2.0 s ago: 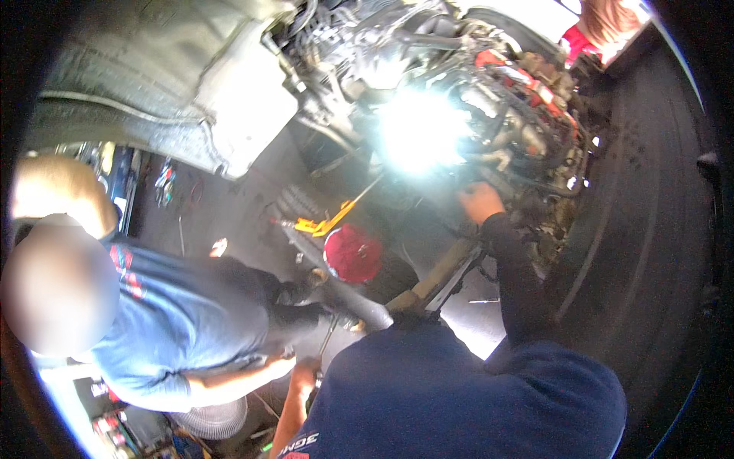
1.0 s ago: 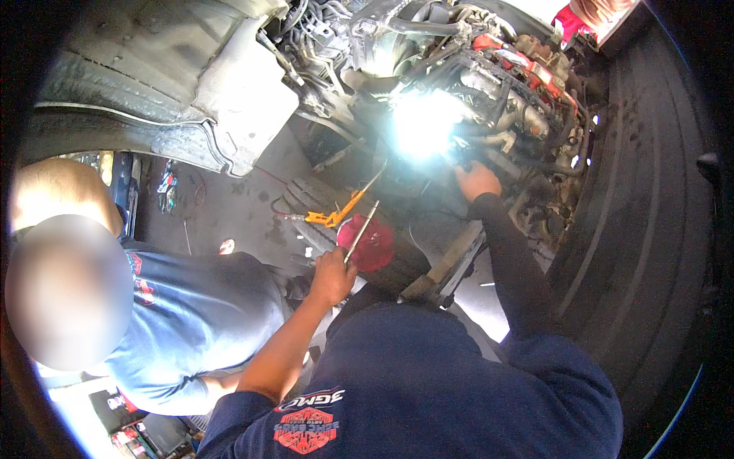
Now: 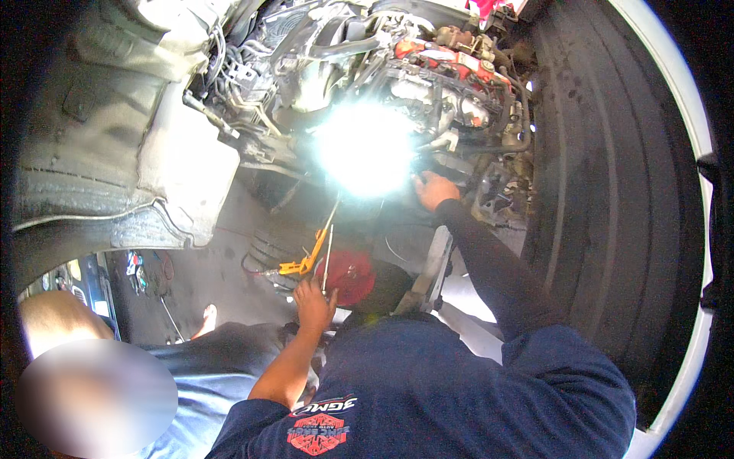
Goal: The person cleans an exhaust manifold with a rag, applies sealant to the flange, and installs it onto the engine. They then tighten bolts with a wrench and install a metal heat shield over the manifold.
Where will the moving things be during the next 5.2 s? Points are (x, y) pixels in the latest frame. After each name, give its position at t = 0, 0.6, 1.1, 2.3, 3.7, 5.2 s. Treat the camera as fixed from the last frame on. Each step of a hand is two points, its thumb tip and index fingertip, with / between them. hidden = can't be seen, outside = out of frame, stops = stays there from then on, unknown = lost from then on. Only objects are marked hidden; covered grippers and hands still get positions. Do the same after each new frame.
bright work light: (367, 149) (368, 142) (363, 138) (405, 163) (397, 151) (397, 151)
left hand: (336, 292)/(315, 277) (395, 168)/(379, 149) (401, 166)/(383, 161) (378, 157)/(373, 141) (366, 428)/(352, 427) (389, 436)/(384, 436)
right hand: (414, 178)/(423, 179) (407, 180)/(422, 175) (403, 173)/(415, 177) (467, 216)/(472, 224) (351, 289)/(350, 260) (325, 288)/(319, 265)

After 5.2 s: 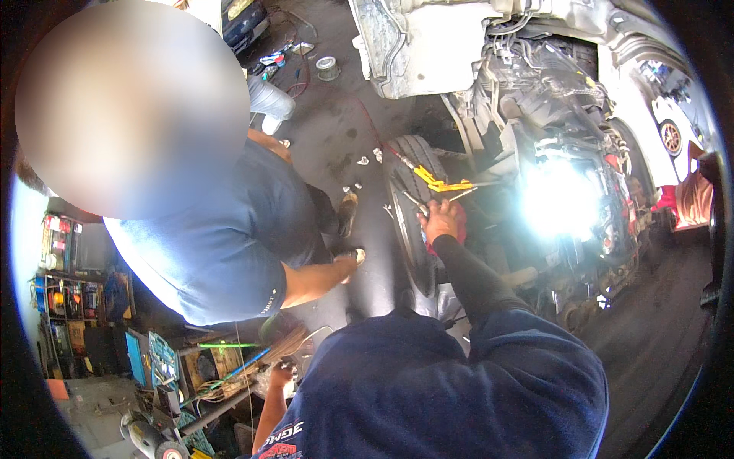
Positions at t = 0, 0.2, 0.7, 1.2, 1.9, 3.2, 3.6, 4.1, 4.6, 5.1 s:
red and yellowish rag: (443, 226) (436, 224) (448, 228) (449, 236) (313, 268) (208, 264) (228, 244) (215, 190) (232, 130) (204, 142)
left hand: (295, 364)/(290, 360) (300, 367)/(295, 364) (296, 342)/(295, 340) (307, 333)/(300, 331) (309, 255)/(307, 257) (202, 265)/(217, 257) (186, 256)/(204, 250) (221, 191)/(223, 181) (242, 135)/(240, 132) (200, 147)/(206, 150)
right hand: (418, 216)/(434, 200) (424, 227)/(448, 205) (445, 215)/(444, 215) (449, 215)/(448, 222) (315, 225)/(286, 266) (228, 271)/(229, 266) (228, 231)/(229, 247) (236, 179)/(231, 189) (247, 117)/(235, 133) (212, 113)/(221, 121)

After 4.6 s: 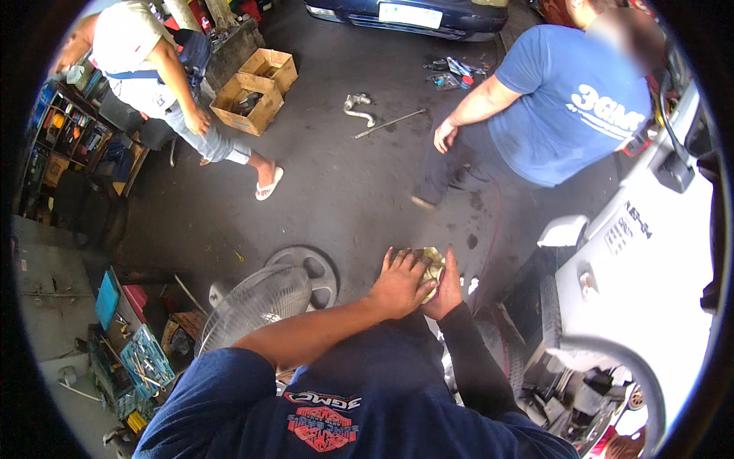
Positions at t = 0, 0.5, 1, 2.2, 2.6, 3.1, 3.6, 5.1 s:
red and yellowish rag: (429, 272) (351, 162) (322, 220) (335, 91) (403, 71) (515, 85) (554, 221) (496, 408)
curved metal exhaust pipe with flanged valve: (359, 109) (359, 109) (359, 109) (406, 57) (495, 97) (599, 206) (542, 351) outside
left hand: (430, 282)/(425, 258) (340, 160)/(341, 165) (318, 247)/(318, 254) (318, 106)/(330, 104) (389, 54)/(407, 55) (521, 47)/(541, 62) (578, 206)/(577, 214) (489, 406)/(498, 408)
right hand: (450, 249)/(419, 250) (397, 148)/(396, 164) (377, 138)/(385, 135) (414, 61)/(421, 66) (511, 119)/(518, 121) (588, 235)/(589, 238) (520, 355)/(518, 360) outside

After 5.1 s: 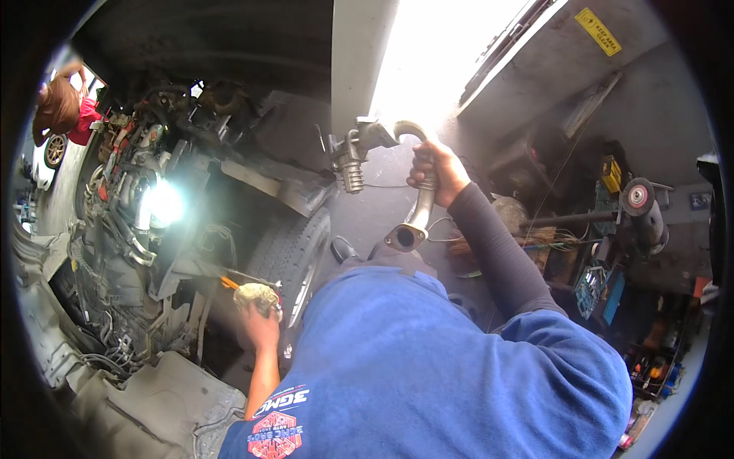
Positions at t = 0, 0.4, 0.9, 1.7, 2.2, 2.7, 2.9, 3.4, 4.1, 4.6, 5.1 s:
red and yellowish rag: (257, 298) (255, 297) (328, 200) (276, 179) (275, 195) (251, 291) (251, 291) (204, 285) (246, 285) (261, 173) (241, 228)
curved metal exhaust pipe with flanged valve: (401, 143) (369, 128) (315, 127) (282, 98) (280, 84) (300, 90) (302, 84) (296, 109) (338, 133) (306, 194) (311, 197)
left hand: (271, 310)/(255, 301) (253, 298)/(244, 295) (329, 195)/(318, 182) (272, 165)/(276, 171) (257, 173)/(273, 184) (266, 291)/(248, 283) (272, 289)/(247, 279) (266, 169)/(287, 145) (243, 279)/(234, 278) (262, 153)/(270, 160) (237, 218)/(234, 224)
right hand: (419, 144)/(421, 154) (397, 131)/(405, 142) (335, 129)/(341, 136) (292, 108)/(296, 114) (297, 91)/(304, 97) (323, 94)/(334, 102) (336, 94)/(345, 103) (329, 159)/(334, 153) (389, 182)/(393, 170) (362, 204)/(361, 189) (366, 207)/(365, 198)

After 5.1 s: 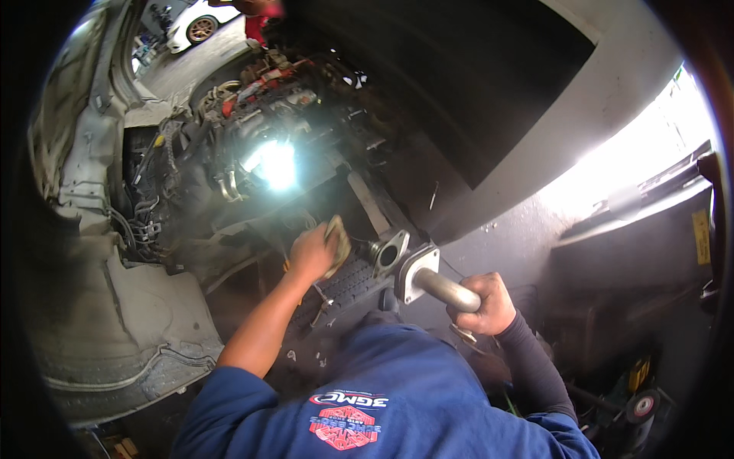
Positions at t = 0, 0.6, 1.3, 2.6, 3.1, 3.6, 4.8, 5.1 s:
red and yellowish rag: (335, 244) (324, 268) (314, 290) stops
curved metal exhaust pipe with flanged valve: (420, 275) (490, 256) (541, 340) (297, 302) (301, 308) (306, 312) (292, 310) (292, 307)
white sealant tube: hidden hidden hidden hidden (244, 90) hidden (258, 283) (293, 298)
left hand: (337, 233)/(329, 234) (392, 258)/(398, 259) (545, 350)/(542, 349) (308, 318)/(300, 312) (315, 324)/(303, 326) (321, 324)/(300, 330) (279, 298)/(272, 294) (277, 301)/(275, 298)
right hand: (456, 314)/(459, 305) (478, 307)/(488, 294) (513, 374)/(528, 369) (350, 257)/(350, 245) (251, 103)/(253, 94) (255, 95)/(255, 90) (268, 289)/(280, 292) (299, 288)/(301, 290)

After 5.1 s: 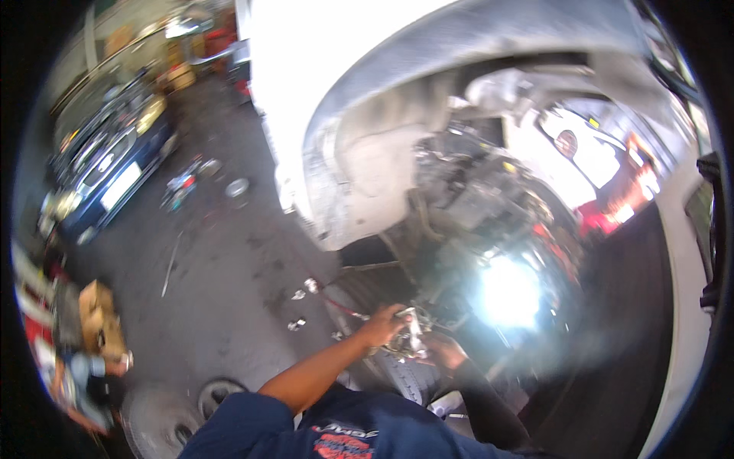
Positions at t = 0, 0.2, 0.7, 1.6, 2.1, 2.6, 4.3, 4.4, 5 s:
white sealant tube: (414, 333) (411, 329) (450, 318) (434, 309) (447, 297) (428, 291) (439, 303) (440, 304) (441, 298)
left hand: (411, 319)/(403, 311) (406, 320)/(399, 311) (395, 315)/(393, 303) (398, 317)/(396, 310) (391, 323)/(390, 318) stops
right hand: (424, 338)/(417, 337) (410, 341)/(411, 338) (431, 315)/(432, 314) (413, 308)/(414, 310) (430, 303)/(431, 307) (414, 303)/(421, 306) (424, 318)/(428, 317) (425, 319)/(429, 318) (428, 309)/(432, 311)

